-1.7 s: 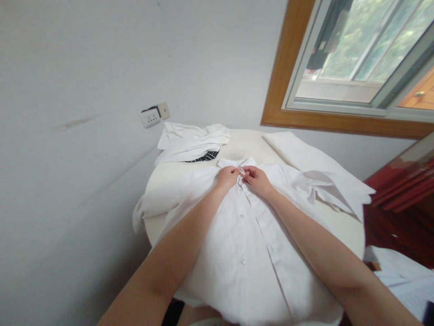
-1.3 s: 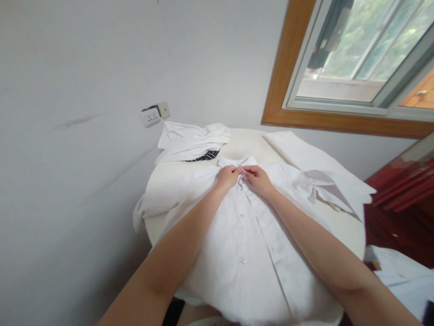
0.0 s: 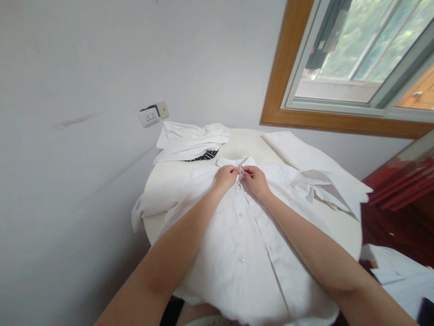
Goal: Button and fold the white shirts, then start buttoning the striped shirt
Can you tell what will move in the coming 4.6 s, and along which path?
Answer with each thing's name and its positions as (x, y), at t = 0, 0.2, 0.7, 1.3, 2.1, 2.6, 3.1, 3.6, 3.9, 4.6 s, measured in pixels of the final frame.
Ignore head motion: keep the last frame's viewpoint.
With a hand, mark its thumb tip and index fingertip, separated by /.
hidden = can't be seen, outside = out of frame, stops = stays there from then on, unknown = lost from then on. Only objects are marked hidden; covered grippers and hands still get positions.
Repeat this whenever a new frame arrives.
right hand: (244, 172)/(239, 171) (244, 172)/(239, 171) (243, 173)/(238, 171) (241, 174)/(239, 173) (242, 174)/(238, 173) (241, 173)/(238, 172) (242, 172)/(240, 173) (242, 174)/(242, 173) (245, 170)/(244, 171) (252, 162)/(249, 162)

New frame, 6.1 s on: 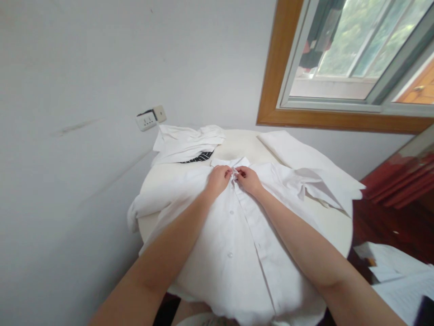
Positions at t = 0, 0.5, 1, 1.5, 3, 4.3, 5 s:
left hand: (230, 172)/(232, 173) (231, 172)/(233, 175) (231, 172)/(232, 177) (227, 169)/(229, 177) (230, 173)/(230, 175) (229, 173)/(229, 172) (212, 166)/(207, 166)
right hand: (237, 175)/(233, 173) (237, 177)/(230, 173) (235, 179)/(229, 172) (233, 181)/(227, 172) (236, 174)/(231, 171) (236, 175)/(233, 173) (253, 170)/(255, 164)

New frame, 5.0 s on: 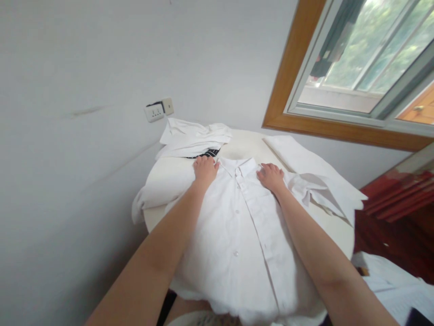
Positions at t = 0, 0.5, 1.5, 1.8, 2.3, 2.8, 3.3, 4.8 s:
white button-up shirt: (241, 225) (241, 231) (235, 229) (243, 232) (241, 232) (242, 235) stops
left hand: (219, 164)/(214, 163) (215, 170)/(212, 168) (235, 174)/(237, 167) (236, 175)/(235, 167) (236, 174)/(236, 168) (235, 174)/(236, 173) (236, 174)/(236, 177) (239, 177)/(236, 176)
right hand: (259, 172)/(261, 166) (265, 169)/(269, 170) (248, 175)/(251, 168) (248, 176)/(250, 167) (242, 179)/(248, 169) (241, 176)/(243, 177) (246, 180)/(245, 181) (246, 176)/(241, 177)

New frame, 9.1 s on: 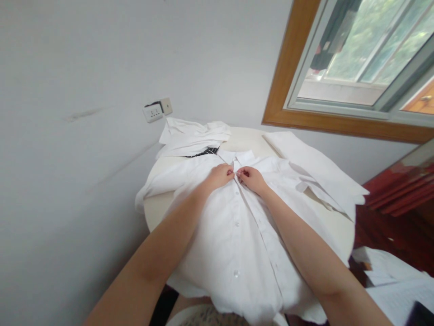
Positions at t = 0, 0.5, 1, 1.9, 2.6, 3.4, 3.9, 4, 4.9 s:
left hand: (232, 174)/(232, 176) (232, 171)/(230, 173) (226, 171)/(223, 164) (231, 159)/(228, 154) (238, 160)/(236, 161) (237, 161)/(237, 161) (236, 163)/(235, 160) (237, 166)/(236, 163) (241, 179)/(239, 177)
right hand: (238, 173)/(237, 176) (240, 172)/(238, 176) (249, 176)/(252, 168) (250, 163)/(254, 157) (244, 159)/(243, 163) (242, 160)/(243, 161) (246, 162)/(243, 161) (246, 165)/(243, 162) (244, 185)/(246, 176)

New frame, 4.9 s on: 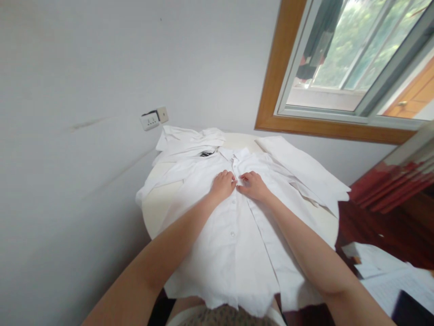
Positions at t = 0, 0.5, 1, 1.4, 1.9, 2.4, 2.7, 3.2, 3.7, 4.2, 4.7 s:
right hand: (239, 187)/(240, 179) (242, 183)/(242, 182) (247, 179)/(245, 180) (241, 176)/(238, 179) (239, 178)/(236, 180) (238, 179)/(235, 183) stops

